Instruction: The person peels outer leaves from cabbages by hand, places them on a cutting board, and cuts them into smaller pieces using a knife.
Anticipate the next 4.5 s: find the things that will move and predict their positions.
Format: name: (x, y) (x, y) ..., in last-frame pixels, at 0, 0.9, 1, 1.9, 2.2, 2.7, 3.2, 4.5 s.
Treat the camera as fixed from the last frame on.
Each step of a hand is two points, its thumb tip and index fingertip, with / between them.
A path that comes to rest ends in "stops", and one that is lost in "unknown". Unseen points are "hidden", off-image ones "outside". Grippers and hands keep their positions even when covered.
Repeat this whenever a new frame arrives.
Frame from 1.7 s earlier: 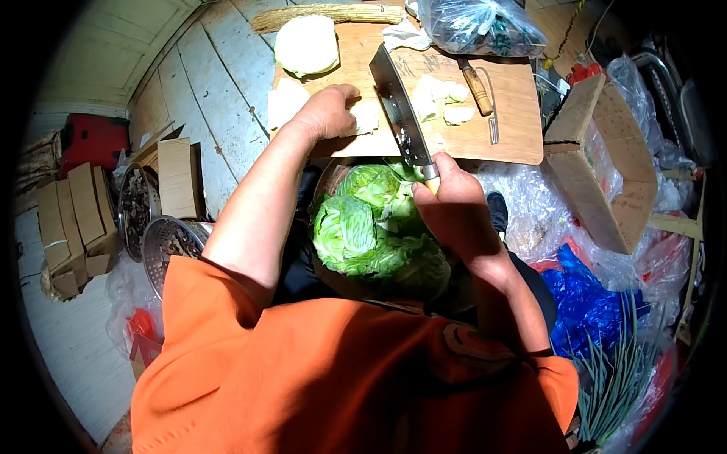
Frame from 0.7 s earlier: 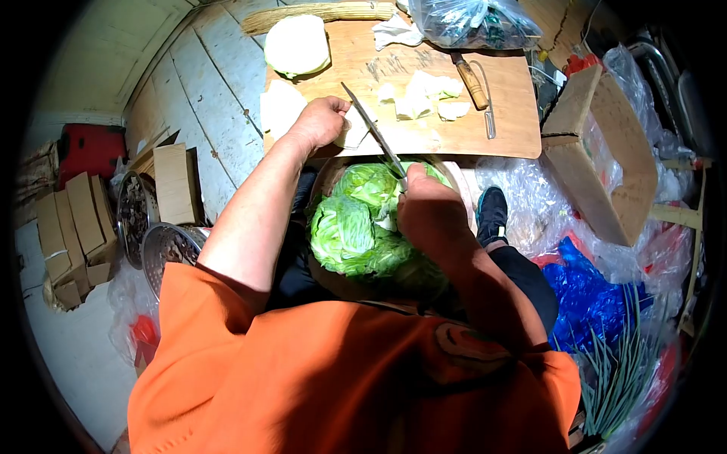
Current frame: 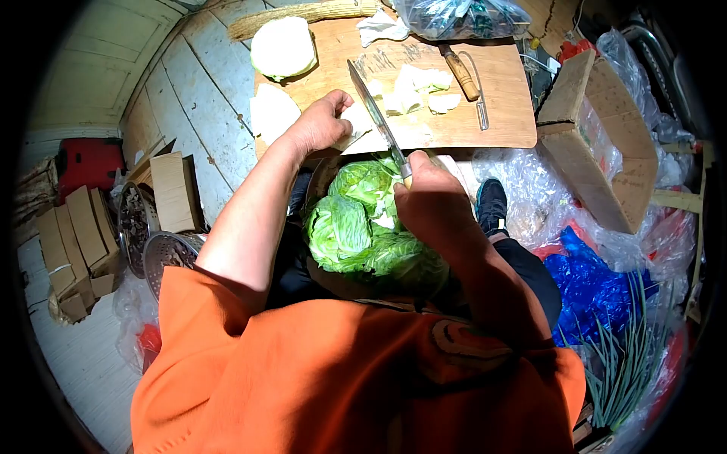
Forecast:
cleaver with wooden handle: (378, 117) (372, 124) (369, 124) (460, 105) (439, 151) (379, 112) (347, 139) (337, 118)
small pale cabbage chunk: (354, 124) (337, 134) (336, 134) (345, 131) (344, 130) (343, 128) (342, 133) (341, 127)
left hand: (349, 127)/(349, 107) (325, 145)/(343, 116) (323, 146)/(341, 116) (334, 137)/(341, 112) (338, 126)/(346, 109) (335, 123)/(324, 111) stops
right hand: (409, 183)/(415, 172) (394, 194)/(407, 177) (395, 194)/(407, 178) (486, 326)/(489, 260) (493, 321)/(501, 259) (406, 216)/(413, 187) (379, 211)/(390, 200) (370, 182)/(373, 169)

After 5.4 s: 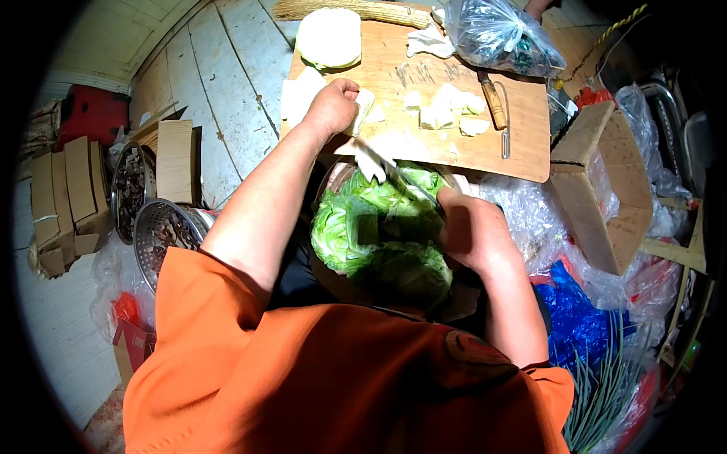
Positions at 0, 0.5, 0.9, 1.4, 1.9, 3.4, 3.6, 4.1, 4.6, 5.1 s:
cleaver with wooden handle: (395, 173) (420, 147) (408, 189) (414, 147) (404, 149) (388, 128) (381, 135) (385, 137) (377, 134) (379, 142)
small pale cabbage chunk: (361, 110) (367, 113) (373, 119) (371, 130) (377, 127) (374, 126) (369, 128) (366, 130) (365, 133) (387, 139)
left hand: (356, 108)/(358, 90) (356, 110)/(363, 94) (368, 120)/(377, 104) (363, 132)/(354, 118) (377, 128)/(369, 129) (365, 129)/(359, 126) (367, 128)/(362, 127) (364, 128)/(362, 127) (365, 133)/(362, 128) (366, 145)/(359, 139)
right hand: (453, 221)/(450, 212) (469, 205)/(468, 193) (472, 232)/(468, 217) (455, 219)/(460, 211) (446, 214)/(449, 209) (430, 186)/(431, 183) (433, 197)/(431, 194) (432, 201)/(436, 197) (421, 185)/(419, 180) (420, 206)/(421, 193)

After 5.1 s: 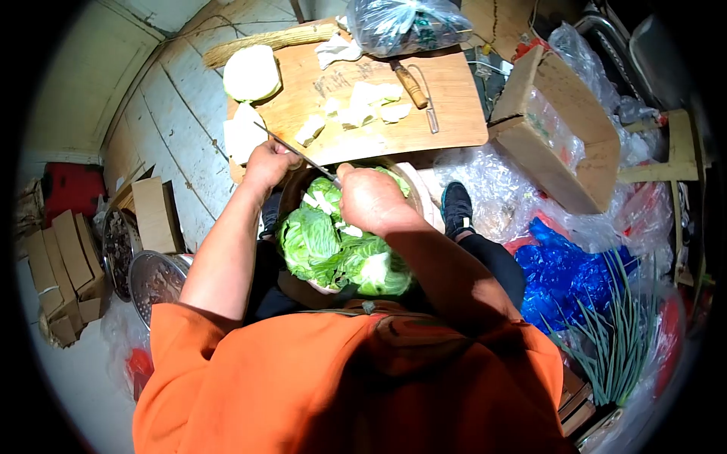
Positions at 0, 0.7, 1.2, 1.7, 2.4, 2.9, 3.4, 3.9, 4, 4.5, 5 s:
cleaver with wooden handle: (298, 152) (433, 103) (443, 99) (431, 96) stops
small pale cabbage chunk: (310, 148) (340, 146) (361, 148) (361, 154) (298, 150) (219, 172) (261, 182) (279, 182) (272, 197) (244, 193) (246, 184)
open cardboard box of skewers: (150, 213) (150, 213) (150, 213) (150, 213) (150, 213) (150, 213) (150, 213) (150, 213) (150, 213) (141, 195) (157, 199)
left hand: (298, 159)/(291, 155) (332, 152)/(340, 136) (352, 151)/(360, 138) (356, 165)/(367, 148) (298, 166)/(305, 145) (219, 195)/(232, 166) (238, 206)/(250, 175) (184, 161)/(179, 139) (160, 155)/(155, 151) (137, 197)/(137, 201) (149, 211)/(149, 213)
right hand: (350, 198)/(351, 187) (435, 165)/(448, 150) (435, 151)/(450, 138) (383, 196)/(385, 175) (337, 241)/(333, 227) (249, 222)/(253, 166) (271, 196)/(283, 155) (265, 201)/(290, 154) (261, 213)/(281, 175) (235, 202)/(251, 182) (243, 199)/(248, 178)

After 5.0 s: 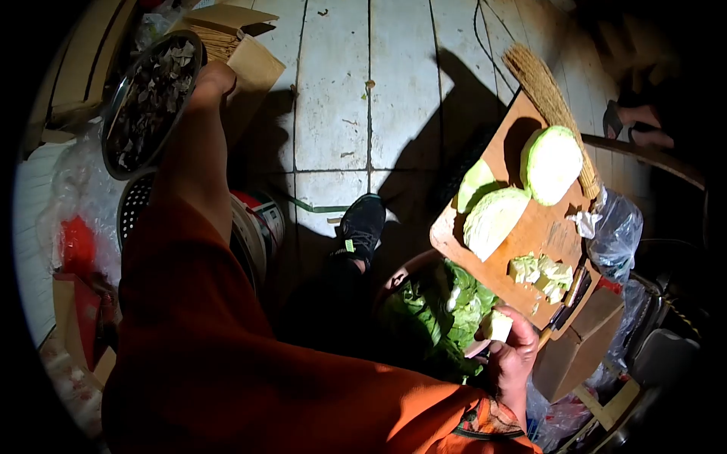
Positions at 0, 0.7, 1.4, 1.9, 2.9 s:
small pale cabbage chunk: (496, 326) (503, 360) (498, 369) (485, 357) (475, 426)
open cardboard box of skewers: (239, 66) (285, 75) (297, 86) stops
handful of bamboo skewers: hidden hidden hidden (266, 78) (275, 103)
left hand: (224, 80)/(220, 80) (273, 157)/(271, 149) (252, 142)/(254, 139) (270, 117)/(267, 117) (285, 154)/(287, 156)
right hand: (489, 346)/(495, 311) (493, 375)/(503, 345) (488, 384)/(498, 357) (473, 375)/(483, 346) (464, 437)/(477, 420)

